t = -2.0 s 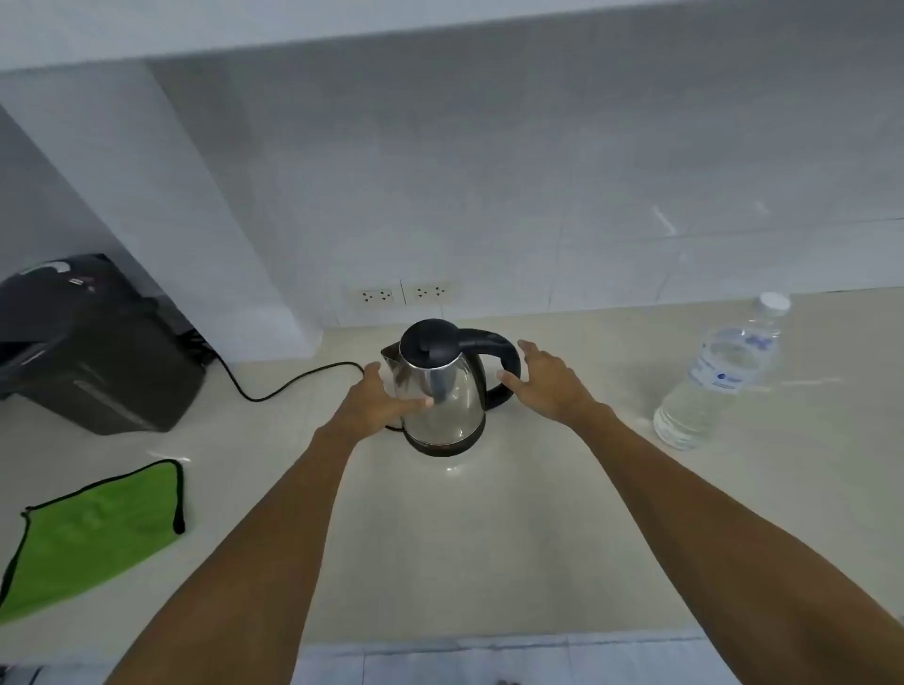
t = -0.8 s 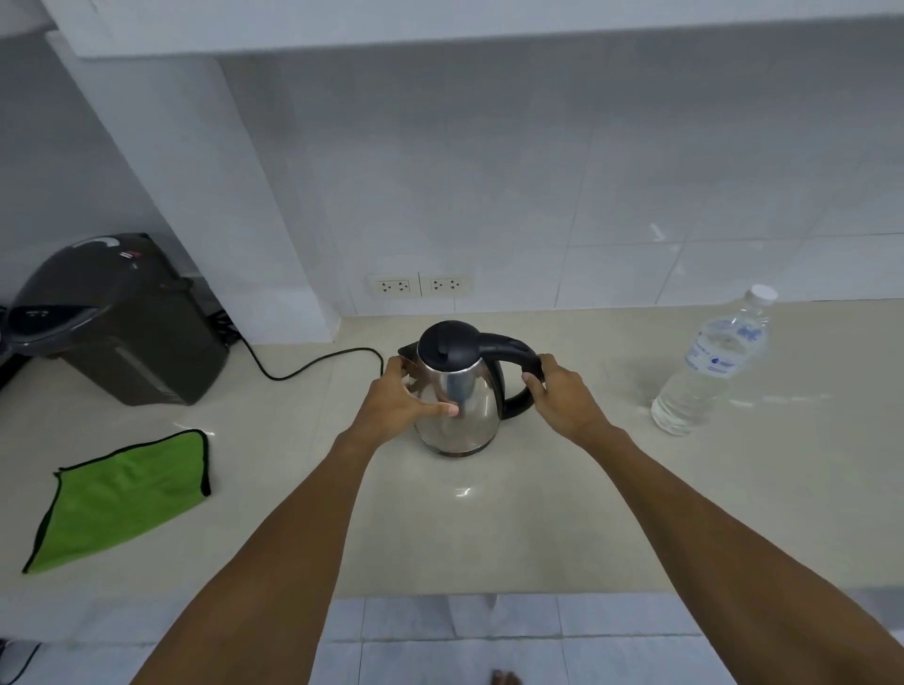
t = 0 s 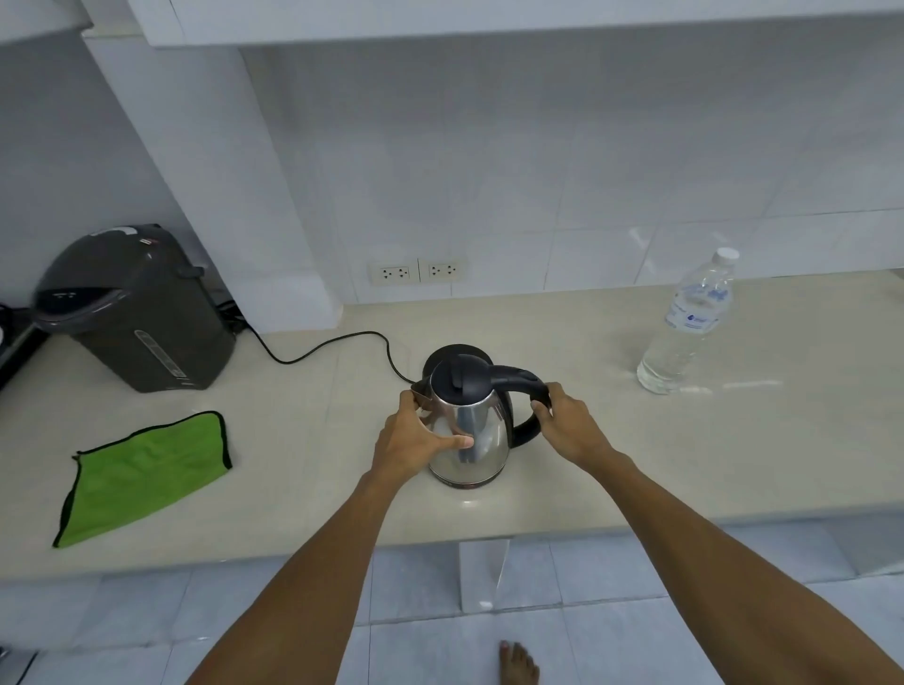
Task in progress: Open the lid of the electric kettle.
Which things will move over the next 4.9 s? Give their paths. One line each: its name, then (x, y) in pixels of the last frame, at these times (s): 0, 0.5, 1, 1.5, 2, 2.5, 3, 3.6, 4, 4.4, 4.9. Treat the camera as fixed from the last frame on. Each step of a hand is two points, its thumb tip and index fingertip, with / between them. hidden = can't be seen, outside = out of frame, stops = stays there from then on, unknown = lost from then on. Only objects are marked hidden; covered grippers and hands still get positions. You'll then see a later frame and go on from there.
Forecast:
right hand: (539, 401)/(542, 400) (548, 393)/(543, 392) (452, 356)/(474, 341) (446, 375)/(465, 353) (456, 372)/(464, 354) (457, 370)/(461, 354) (462, 368)/(461, 358) (471, 355)/(469, 339) (489, 345)/(481, 331) (520, 341)/(509, 327) (539, 355)/(527, 350)

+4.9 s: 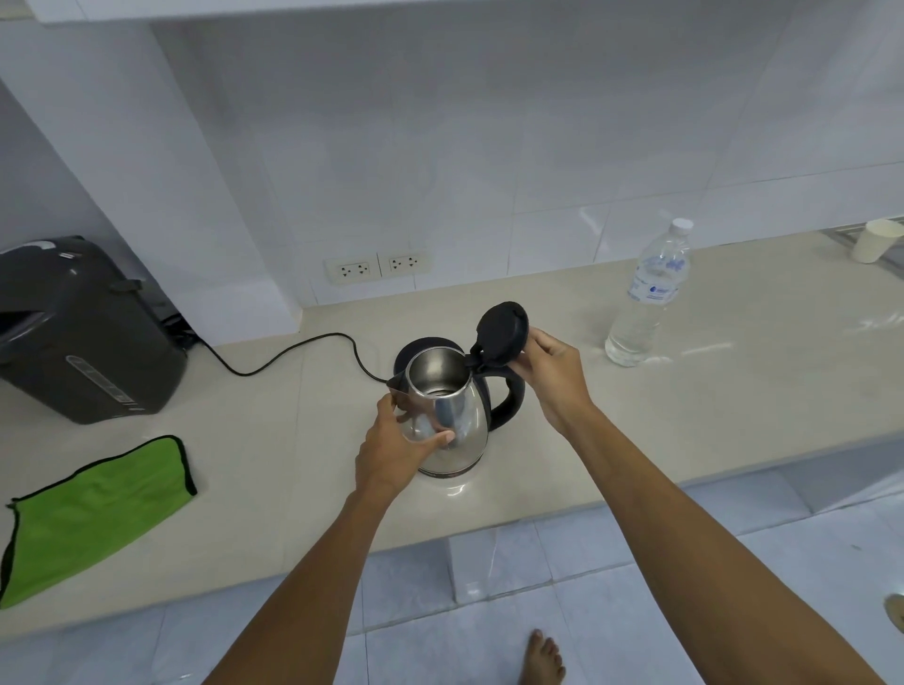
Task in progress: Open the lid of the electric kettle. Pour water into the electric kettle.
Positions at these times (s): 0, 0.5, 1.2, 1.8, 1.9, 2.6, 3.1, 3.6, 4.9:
clear plastic water bottle: (647, 297) (647, 297) (647, 297) (647, 297) (647, 297) (659, 295) (659, 295) (674, 299) (402, 396)
white bottle cap: (681, 226) (681, 226) (681, 226) (681, 226) (681, 226) (685, 225) (688, 225) (718, 183) (434, 216)
left hand: (456, 435)/(405, 397) (456, 437)/(406, 399) (539, 375)/(470, 312) (689, 304)/(623, 247) (692, 304)/(630, 249) (692, 298)/(626, 271) (687, 296)/(643, 272) (717, 288)/(669, 249) (459, 361)/(395, 301)
right hand: (513, 340)/(500, 335) (523, 350)/(515, 338) (610, 325)/(614, 312) (715, 256)/(716, 232) (710, 249)/(709, 224) (675, 224)/(688, 222) (677, 228)/(694, 223) (710, 189)/(707, 189) (444, 232)/(413, 224)

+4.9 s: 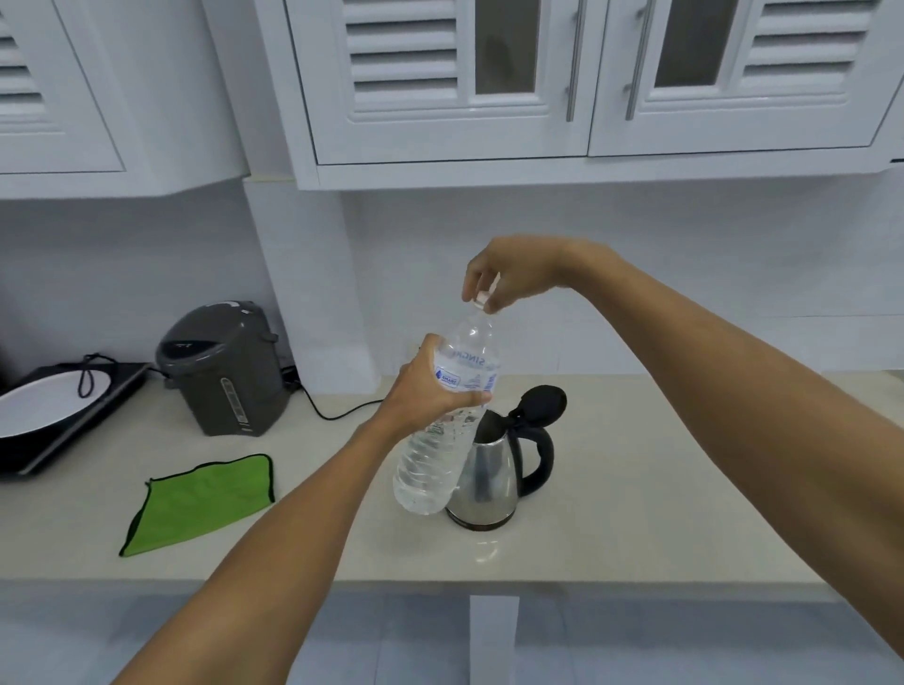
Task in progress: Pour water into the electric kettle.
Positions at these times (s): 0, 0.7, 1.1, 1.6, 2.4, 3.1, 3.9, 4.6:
clear plastic water bottle: (448, 415) (388, 454) (390, 460) (382, 463) (386, 461) (380, 460) (376, 462) (385, 468)
white bottle cap: (484, 298) (518, 380) (516, 392) (516, 400) (529, 398) (523, 397) (512, 394) (495, 401)
left hand: (490, 394)/(454, 351) (418, 452)/(427, 394) (414, 458)/(432, 401) (409, 460)/(431, 406) (414, 459)/(436, 404) (407, 456)/(434, 406) (400, 455)/(428, 406) (410, 464)/(429, 410)
right hand: (489, 307)/(472, 302) (518, 391)/(506, 381) (514, 401)/(505, 392) (514, 407)/(507, 397) (528, 407)/(518, 397) (523, 405)/(513, 396) (511, 402)/(501, 394) (487, 401)/(490, 399)

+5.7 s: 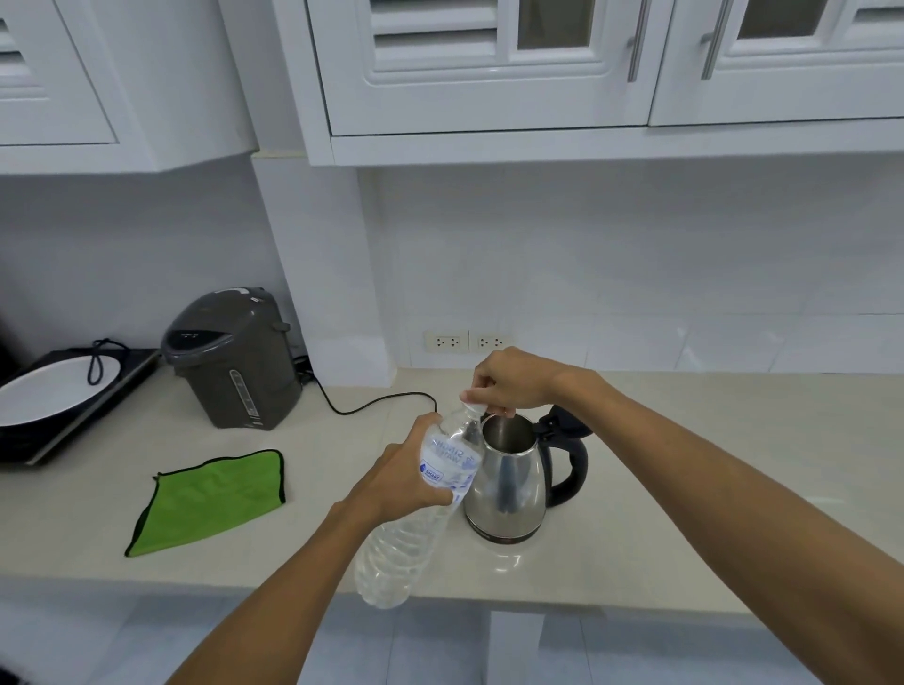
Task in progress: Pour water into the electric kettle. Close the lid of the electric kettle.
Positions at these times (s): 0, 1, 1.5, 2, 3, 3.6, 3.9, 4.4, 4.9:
clear plastic water bottle: (421, 506) (428, 506) (494, 520) (675, 505) (738, 405) stops
white bottle cap: (476, 400) (507, 410) (524, 416) (709, 404) (766, 342) stops
left hand: (457, 496)/(446, 421) (464, 493)/(449, 419) (530, 511)/(497, 433) (718, 498)/(670, 420) (768, 406)/(727, 372) (746, 385)/(698, 365) (709, 378)/(658, 347) (578, 410)/(533, 371) (507, 462)/(459, 410)
right hand: (464, 393)/(490, 407) (460, 389)/(505, 412) (500, 451)/(522, 439) (688, 443)/(698, 425) (755, 364)/(765, 351) (750, 379)/(785, 359) (725, 406)/(769, 380) (603, 459)/(623, 379) (541, 439)/(538, 366)

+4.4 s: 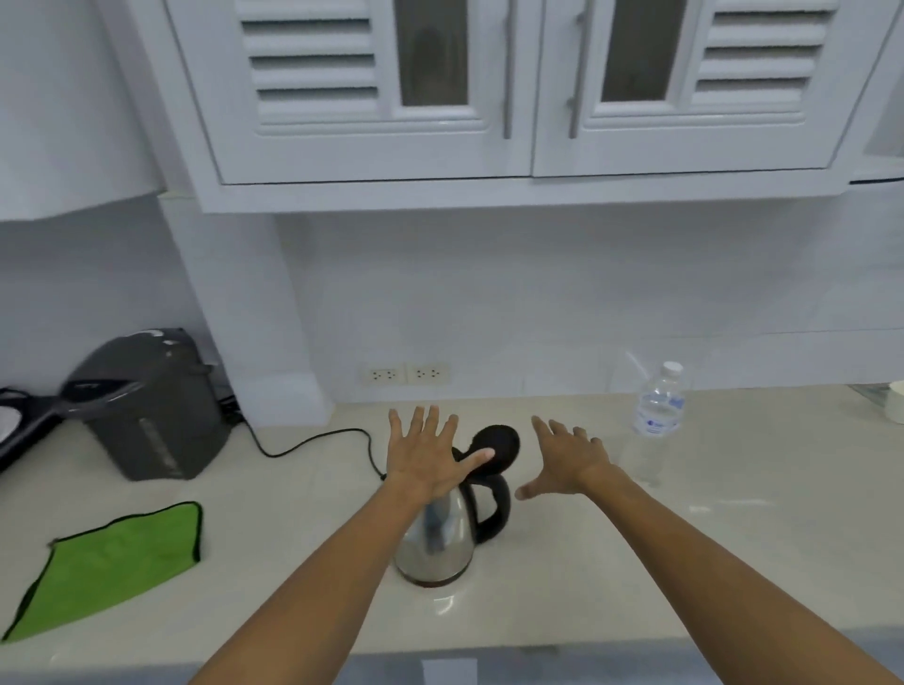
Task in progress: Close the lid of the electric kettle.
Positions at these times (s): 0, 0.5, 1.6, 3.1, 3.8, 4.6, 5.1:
steel electric kettle with black lid and handle: (439, 525) (430, 517) (429, 521) (432, 514) (437, 437) stops
left hand: (488, 449)/(451, 409) (425, 505)/(381, 451) (424, 510)/(389, 471) (422, 519)/(398, 474) (432, 433)/(408, 399) (429, 421)/(409, 395) (431, 428)/(413, 402)
right hand: (516, 496)/(538, 413) (455, 480)/(454, 404) (425, 506)/(402, 454) (495, 491)/(494, 479) (497, 414)/(502, 403) (486, 401)/(489, 393) (488, 411)/(491, 403)

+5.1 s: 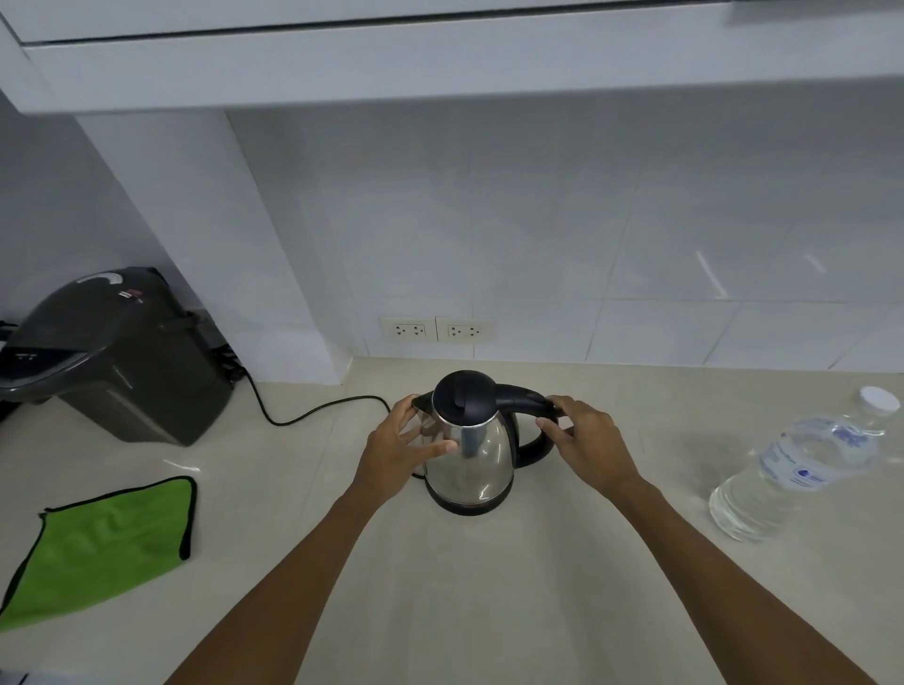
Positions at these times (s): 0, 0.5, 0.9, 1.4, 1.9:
steel electric kettle with black lid and handle: (469, 441) (468, 443) (468, 442) (471, 443) (468, 466)
left hand: (457, 446)/(435, 399) (459, 448)/(433, 398) (457, 450)/(433, 400) (455, 451)/(431, 406) (484, 490)/(430, 407)
right hand: (540, 419)/(545, 403) (536, 385)/(546, 408) (530, 390)/(544, 410) (531, 388)/(545, 407) (507, 469)/(545, 418)

